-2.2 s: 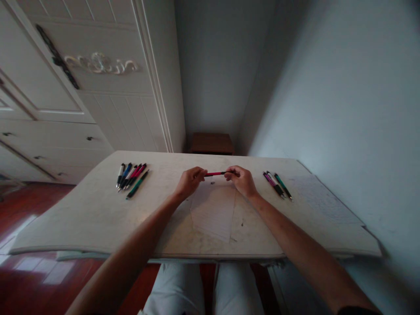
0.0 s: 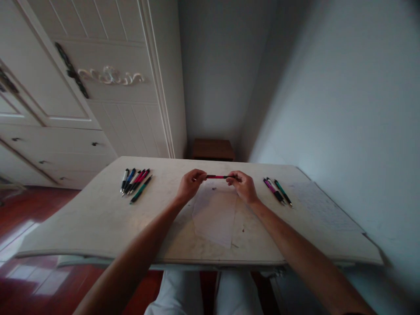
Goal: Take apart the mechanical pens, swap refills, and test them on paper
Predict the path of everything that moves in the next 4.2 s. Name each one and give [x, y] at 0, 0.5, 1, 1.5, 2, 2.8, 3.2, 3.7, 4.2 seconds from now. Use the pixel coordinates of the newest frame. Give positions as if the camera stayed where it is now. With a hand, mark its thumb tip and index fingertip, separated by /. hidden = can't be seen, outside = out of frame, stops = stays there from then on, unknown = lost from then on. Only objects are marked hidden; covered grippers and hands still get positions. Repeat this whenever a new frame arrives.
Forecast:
pink pen with black grip: [219, 177] [219, 176] [218, 176] [217, 176] [215, 179] [205, 175] [191, 182] [188, 184] [186, 184]
left hand: [206, 174]/[205, 178] [204, 171]/[203, 182] [207, 172]/[207, 179] [209, 174]/[208, 173] [210, 179]/[209, 175] [193, 164]/[196, 167] [187, 164]/[191, 165] [182, 166]/[183, 173] [177, 167]/[178, 174]
right hand: [227, 178]/[228, 178] [227, 177]/[228, 176] [226, 177]/[227, 177] [225, 179]/[226, 180] [223, 183]/[224, 188] [222, 182]/[220, 177] [219, 193]/[213, 182] [218, 196]/[218, 192] [220, 195]/[220, 189]

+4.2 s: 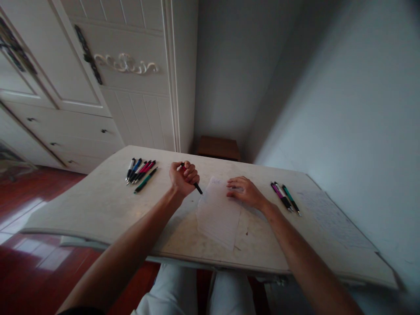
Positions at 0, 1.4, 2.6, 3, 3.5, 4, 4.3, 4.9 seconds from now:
pink pen with black grip: [192, 179] [191, 177] [203, 178] [205, 179] [207, 180] [208, 180] [208, 180] [215, 178]
left hand: [185, 160]/[185, 168] [183, 162]/[181, 170] [193, 159]/[191, 173] [195, 163]/[189, 176] [200, 166]/[197, 175] [203, 172]/[203, 171] [204, 175]/[205, 172] [212, 173]/[216, 178]
right hand: [225, 194]/[226, 188] [235, 185]/[232, 187] [218, 193]/[220, 192] [220, 189]/[225, 189] [221, 188]/[225, 188] [222, 187]/[224, 188] [224, 185]/[224, 190] [233, 176]/[231, 189]

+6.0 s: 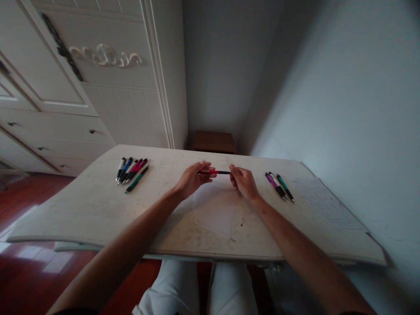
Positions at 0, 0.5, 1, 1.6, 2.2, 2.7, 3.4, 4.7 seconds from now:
left hand: [206, 162]/[211, 165] [208, 171]/[208, 164] [200, 159]/[204, 168] [204, 161]/[202, 166] [202, 159]/[201, 169] [205, 161]/[200, 174] [208, 167]/[203, 165] [206, 165]/[204, 174]
right hand: [230, 164]/[231, 180] [232, 163]/[233, 178] [233, 163]/[233, 177] [235, 162]/[235, 175] stops

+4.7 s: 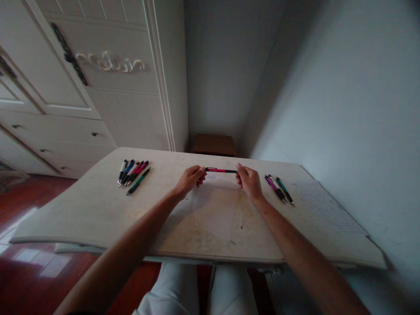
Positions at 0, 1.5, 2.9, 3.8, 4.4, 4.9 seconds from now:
pink pen with black grip: [221, 171] [194, 182] [196, 176] stops
left hand: [207, 168]/[205, 176] [188, 163]/[188, 167] [184, 161]/[184, 164] stops
right hand: [237, 163]/[237, 177] [228, 171]/[230, 184] [225, 174]/[228, 186] [217, 194]/[217, 176] [218, 188]/[216, 176] [218, 188]/[216, 178]

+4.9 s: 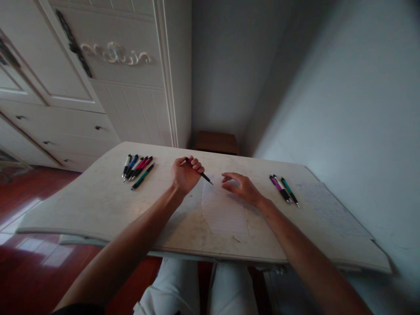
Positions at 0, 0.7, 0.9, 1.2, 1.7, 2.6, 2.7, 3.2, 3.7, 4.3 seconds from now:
pink pen with black grip: [199, 171] [203, 173] [203, 174] [205, 173] [215, 177] [243, 174] stops
left hand: [189, 156]/[190, 159] [194, 155]/[196, 157] [194, 157]/[194, 159] [196, 155]/[198, 156] [215, 164]/[216, 162] [219, 186]/[218, 181] [220, 187]/[218, 182] stops
right hand: [223, 186]/[220, 176] [221, 186]/[218, 179] [221, 186]/[217, 179] [220, 186]/[216, 179] [217, 191]/[216, 190] [234, 175]/[232, 177] stops

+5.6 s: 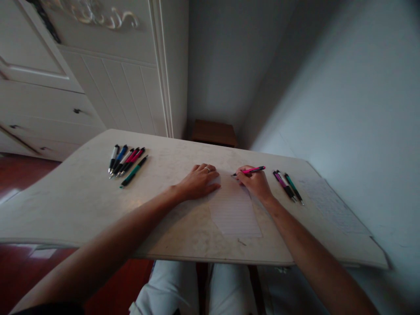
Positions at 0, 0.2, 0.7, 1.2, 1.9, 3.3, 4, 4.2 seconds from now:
pink pen with black grip: [249, 171] [249, 172] [249, 172] [248, 172] [249, 172] [261, 162] [253, 165] [251, 164]
left hand: [220, 186]/[219, 178] [220, 186]/[219, 177] [220, 186]/[219, 177] [220, 186]/[219, 178] [219, 186]/[219, 178] [216, 180]/[216, 170] [196, 164]/[195, 164] [199, 163]/[196, 165]
right hand: [238, 172]/[236, 176] [238, 172]/[237, 175] [237, 173]/[236, 176] [237, 173]/[235, 177] [237, 173]/[235, 176] [248, 160]/[247, 165] [242, 163]/[242, 171] [242, 162]/[244, 173]

